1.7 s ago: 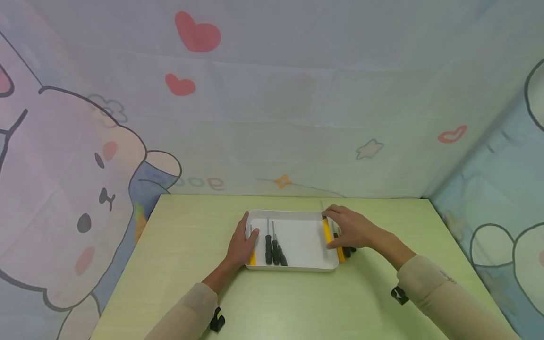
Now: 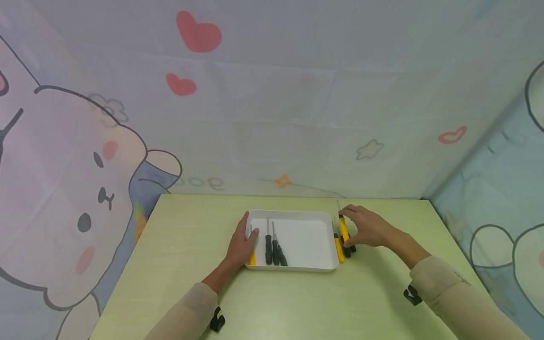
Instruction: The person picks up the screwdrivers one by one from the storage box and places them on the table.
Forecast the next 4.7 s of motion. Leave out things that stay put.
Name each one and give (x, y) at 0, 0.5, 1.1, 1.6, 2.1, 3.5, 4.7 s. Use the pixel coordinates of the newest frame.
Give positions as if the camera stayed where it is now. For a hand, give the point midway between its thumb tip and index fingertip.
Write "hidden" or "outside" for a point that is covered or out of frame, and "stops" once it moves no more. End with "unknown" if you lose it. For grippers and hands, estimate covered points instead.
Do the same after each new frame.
yellow-handled screwdriver: (343, 227) (348, 227) (353, 228) (356, 231) (358, 235) (359, 241) (359, 243)
right hand: (335, 226) (339, 225) (344, 226) (347, 229) (348, 234) (349, 240) (345, 231)

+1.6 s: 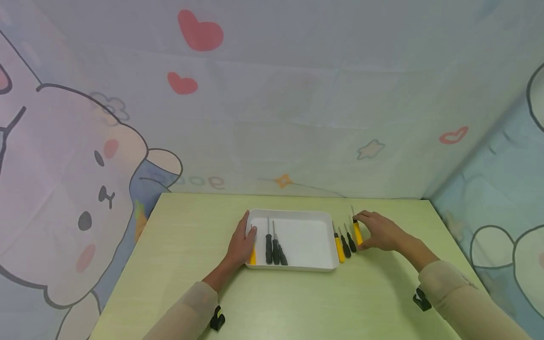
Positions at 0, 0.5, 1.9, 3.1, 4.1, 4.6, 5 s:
yellow-handled screwdriver: (357, 231) (359, 235) (360, 241) stops
right hand: (348, 229) (348, 234) (349, 240) (345, 231) (331, 211) (333, 208) (326, 212)

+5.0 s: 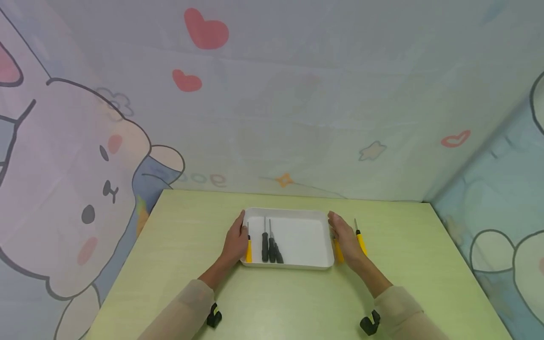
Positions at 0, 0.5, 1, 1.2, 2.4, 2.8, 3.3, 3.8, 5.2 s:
right hand: (327, 212) (319, 214) (316, 221) stops

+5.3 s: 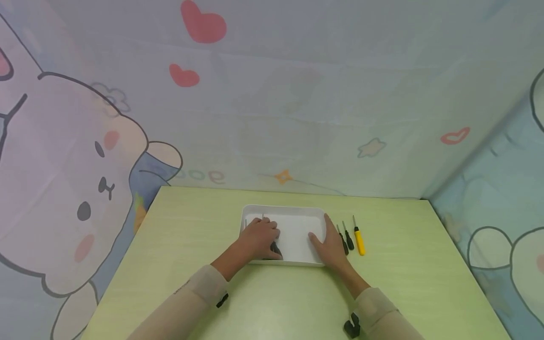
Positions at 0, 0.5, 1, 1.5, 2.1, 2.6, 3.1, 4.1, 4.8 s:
small black screwdriver: (275, 247) (278, 246) (279, 246) (280, 246) (277, 234) (270, 228) (265, 225) (247, 222) (238, 220)
left hand: (274, 245) (275, 247) (277, 245) (278, 245) (277, 231) (270, 225) (266, 222) (249, 219) (242, 218)

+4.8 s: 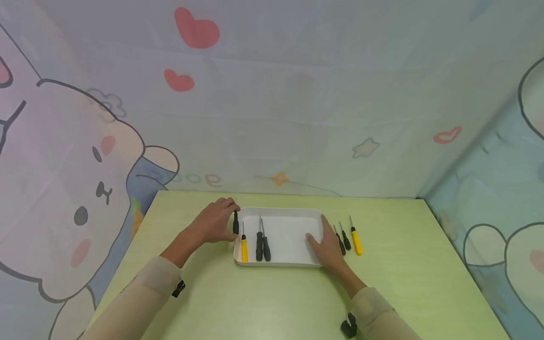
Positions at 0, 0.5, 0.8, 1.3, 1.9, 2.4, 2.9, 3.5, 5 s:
left hand: (239, 220) (235, 222) (234, 225) (234, 230) (233, 233) (234, 234) (234, 233) (235, 223) (254, 224)

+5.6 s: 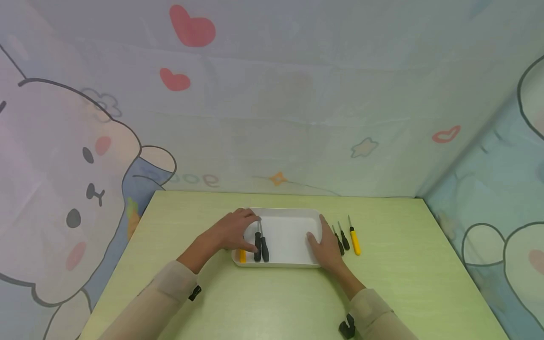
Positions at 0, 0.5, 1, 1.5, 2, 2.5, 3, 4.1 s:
left hand: (258, 231) (262, 238) (265, 243) (264, 245) (265, 245) stops

